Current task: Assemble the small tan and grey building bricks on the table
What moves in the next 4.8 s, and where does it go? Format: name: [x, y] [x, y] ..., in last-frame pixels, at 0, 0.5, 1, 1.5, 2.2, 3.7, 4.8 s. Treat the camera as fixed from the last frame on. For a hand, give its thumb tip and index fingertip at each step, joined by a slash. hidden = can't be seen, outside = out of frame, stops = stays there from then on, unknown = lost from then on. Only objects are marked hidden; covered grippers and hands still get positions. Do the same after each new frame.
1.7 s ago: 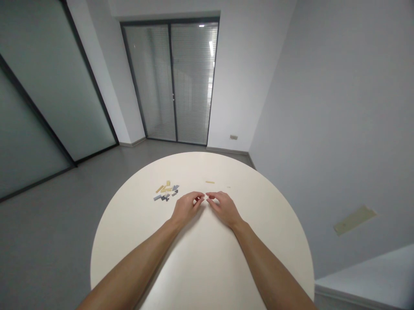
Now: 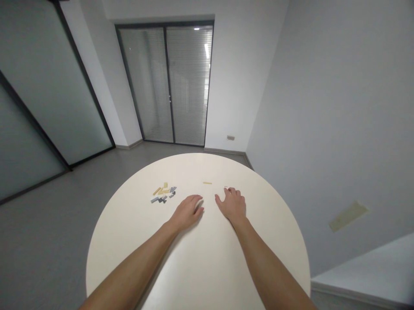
flat grey rectangular brick: [155, 201] [155, 201] [155, 201] hidden hidden [202, 198] [203, 197]
left hand: [202, 208]/[204, 199] [201, 208]/[204, 199] [182, 195]/[182, 191] [166, 197]/[158, 195] [160, 196]/[163, 193] [201, 201]/[202, 198] [199, 198]/[201, 198]
right hand: [218, 195]/[225, 189] [217, 194]/[225, 186] [218, 199]/[219, 193] [218, 199]/[219, 193] [218, 199]/[219, 193] [205, 200]/[202, 198] [205, 199]/[203, 198]

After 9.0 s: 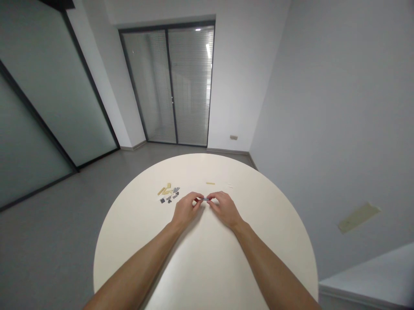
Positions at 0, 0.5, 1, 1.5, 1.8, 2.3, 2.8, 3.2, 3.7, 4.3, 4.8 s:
flat grey rectangular brick: [206, 199] [205, 200] [205, 201] [205, 201] [205, 201] [205, 201] [205, 202] [208, 200] [210, 200] [213, 198] [216, 197]
right hand: [208, 201]/[207, 200] [209, 203]/[208, 202] [209, 204]/[208, 204] [209, 203]/[207, 203] [209, 203]/[207, 202] [210, 202]/[207, 202] [211, 202]/[209, 202] [214, 201]/[211, 201] [215, 201]/[212, 201] [219, 199]/[216, 199] [221, 197]/[219, 198]

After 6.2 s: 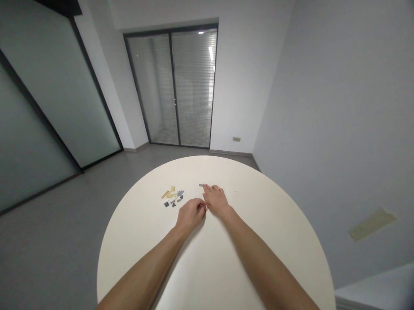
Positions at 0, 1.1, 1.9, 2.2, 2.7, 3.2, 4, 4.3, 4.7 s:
small dark grey brick: [181, 198] [181, 198] [181, 198] [186, 200] [194, 202] [203, 206] [210, 206] stops
left hand: [203, 206]/[206, 207] [203, 206]/[206, 208] [202, 207]/[205, 207] [187, 199]/[188, 194] [183, 197]/[185, 199] [204, 206]/[204, 199] [205, 209]/[209, 204] stops
right hand: [204, 194]/[203, 185] [204, 194]/[203, 185] [210, 195]/[215, 187] [213, 199]/[216, 192] [219, 204]/[217, 197] [213, 210]/[205, 204] [211, 212]/[210, 209] stops

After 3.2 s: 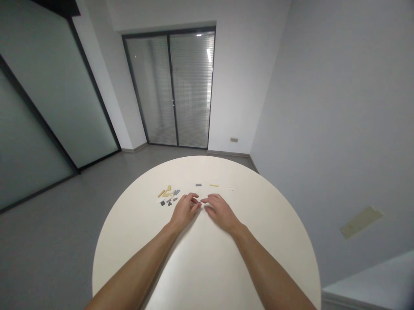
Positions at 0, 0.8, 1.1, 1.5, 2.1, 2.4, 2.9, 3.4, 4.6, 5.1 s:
left hand: [199, 204]/[199, 197] [200, 207]/[204, 202] stops
right hand: [207, 208]/[200, 202] [205, 209]/[205, 206] stops

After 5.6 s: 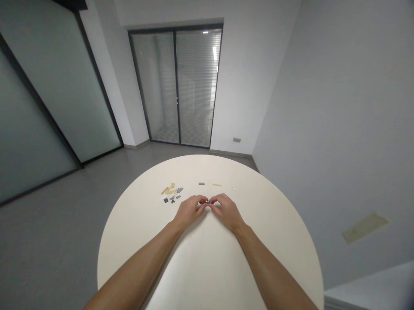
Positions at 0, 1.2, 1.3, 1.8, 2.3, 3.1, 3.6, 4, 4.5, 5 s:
small dark grey brick: [208, 202] [208, 202] [208, 202] [209, 202] [209, 202] [209, 202] [210, 202] [209, 201] [208, 198] [203, 191]
left hand: [205, 205]/[208, 202] [204, 204]/[208, 203] [204, 204]/[208, 202] [205, 204]/[208, 201] [205, 204]/[208, 202] [205, 204]/[209, 203] [205, 204]/[209, 203] [206, 202]/[209, 204] [200, 200]/[202, 198] [185, 197]/[185, 192]
right hand: [209, 204]/[210, 204] [209, 204]/[209, 203] [210, 204]/[210, 204] [209, 204]/[210, 203] [210, 204]/[210, 202] [211, 203]/[210, 203] [211, 203]/[209, 202] [210, 204]/[207, 201] [209, 201]/[206, 201] [204, 193]/[201, 192]

